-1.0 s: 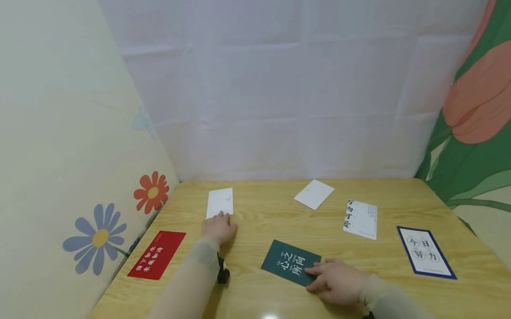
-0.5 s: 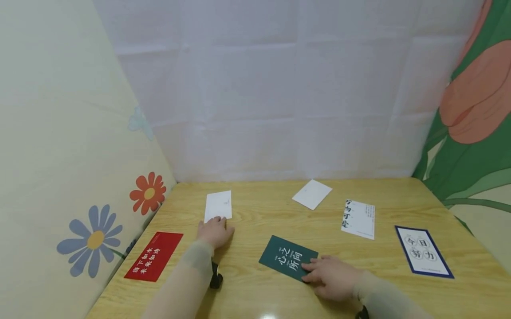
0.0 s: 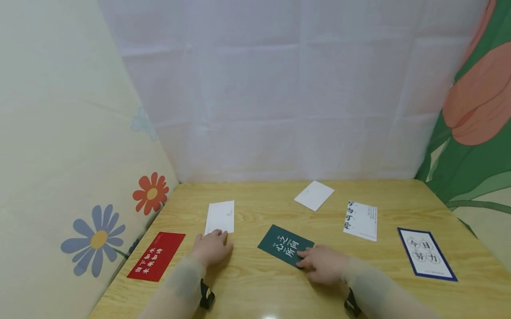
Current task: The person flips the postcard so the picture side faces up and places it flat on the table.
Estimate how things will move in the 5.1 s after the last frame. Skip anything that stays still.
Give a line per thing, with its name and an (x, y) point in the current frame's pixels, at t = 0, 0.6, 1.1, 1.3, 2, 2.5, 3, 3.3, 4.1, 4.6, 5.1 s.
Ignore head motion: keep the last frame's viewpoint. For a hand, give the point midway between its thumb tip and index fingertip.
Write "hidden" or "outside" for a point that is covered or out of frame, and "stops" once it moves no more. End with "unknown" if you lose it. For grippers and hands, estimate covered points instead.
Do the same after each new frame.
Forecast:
dark green postcard with white characters: (287, 245) (282, 232) (279, 227) (277, 225) (265, 218) (254, 216) stops
red postcard with small white text and white back: (220, 218) (225, 239) (240, 257) (248, 263) (281, 272) (302, 289) stops
left hand: (214, 237) (216, 267) (229, 296) (236, 305) (249, 306) (259, 307) (258, 306) (256, 305) (258, 304) (264, 296) (262, 285)
right hand: (283, 269) (278, 252) (275, 242) (272, 238) (264, 231) (258, 227) (262, 231) (270, 238) (302, 270) (301, 275) (301, 278)

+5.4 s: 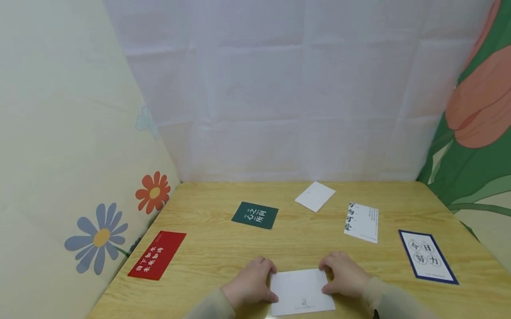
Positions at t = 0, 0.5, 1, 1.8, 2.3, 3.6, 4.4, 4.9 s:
red postcard with small white text and white back: (302, 292) (302, 292) (302, 292) (303, 294) (303, 293) (304, 274) (301, 255) (302, 254)
left hand: (261, 284) (262, 283) (262, 282) (262, 281) (263, 281) (263, 259) (261, 248) (261, 254)
right hand: (302, 278) (305, 279) (305, 279) (305, 277) (304, 278) (306, 255) (308, 244) (310, 255)

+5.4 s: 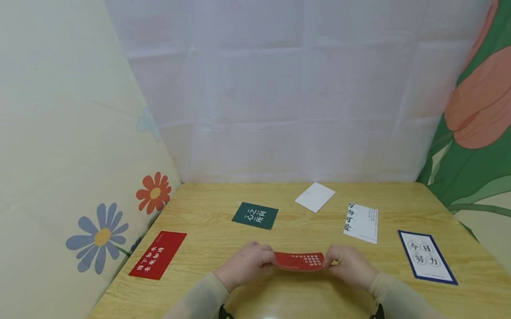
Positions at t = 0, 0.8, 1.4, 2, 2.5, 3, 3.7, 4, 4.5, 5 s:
red postcard with small white text and white back: (299, 261) (298, 268) (298, 271) (301, 269) (310, 276) (310, 277) (311, 278) (310, 278) (309, 277) (307, 275)
left hand: (259, 265) (261, 279) (261, 283) (262, 278) (283, 306) outside (284, 287) (274, 266) (276, 263) (271, 268)
right hand: (307, 267) (307, 281) (307, 285) (309, 280) (301, 262) (280, 257) (284, 257) (297, 262) (314, 281) (313, 279)

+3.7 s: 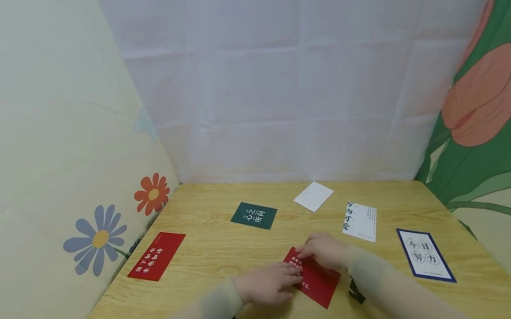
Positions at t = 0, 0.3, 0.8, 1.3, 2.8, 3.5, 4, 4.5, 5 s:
red postcard with small white text and white back: (311, 277) (309, 277) (308, 276) (306, 275) (251, 261) (232, 252) (231, 252) stops
blue postcard with large white characters and white back: (314, 197) (314, 197) (314, 197) (314, 197) (314, 197) (312, 199) (312, 216) (316, 239) (316, 254)
left hand: (283, 287) (273, 266) (275, 263) (270, 268) (226, 268) (209, 262) (207, 262) stops
right hand: (283, 257) (296, 261) (314, 280) (312, 278) (292, 218) (290, 218) (296, 243) (306, 269) (309, 284)

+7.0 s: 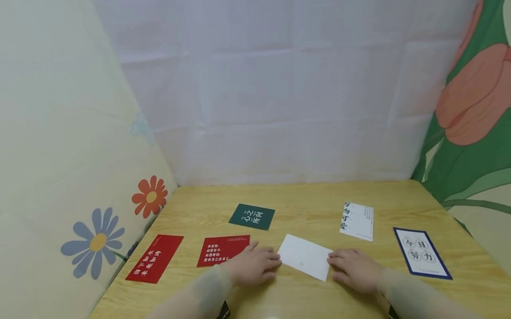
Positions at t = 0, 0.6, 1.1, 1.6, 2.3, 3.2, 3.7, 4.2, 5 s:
blue postcard with large white characters and white back: (305, 257) (300, 267) (298, 277) stops
left hand: (263, 269) (259, 290) (258, 306) (258, 281) (261, 266) stops
right hand: (311, 266) (306, 270) (305, 279) (301, 269) (301, 265) (301, 266) (301, 266) (300, 266) (300, 259)

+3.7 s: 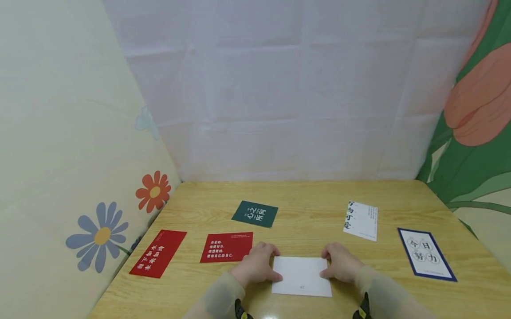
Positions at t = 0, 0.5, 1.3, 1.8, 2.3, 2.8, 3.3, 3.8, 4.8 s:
blue postcard with large white characters and white back: (302, 276) (302, 277) (302, 275) (302, 271) (301, 258) (300, 250) (302, 259) (301, 264) (303, 268)
left hand: (265, 265) (264, 265) (265, 262) (263, 254) (263, 245) (261, 248) (261, 265) (264, 274) (270, 288)
right hand: (304, 264) (303, 264) (303, 258) (305, 253) (305, 244) (307, 247) (309, 267) (310, 277) (309, 272)

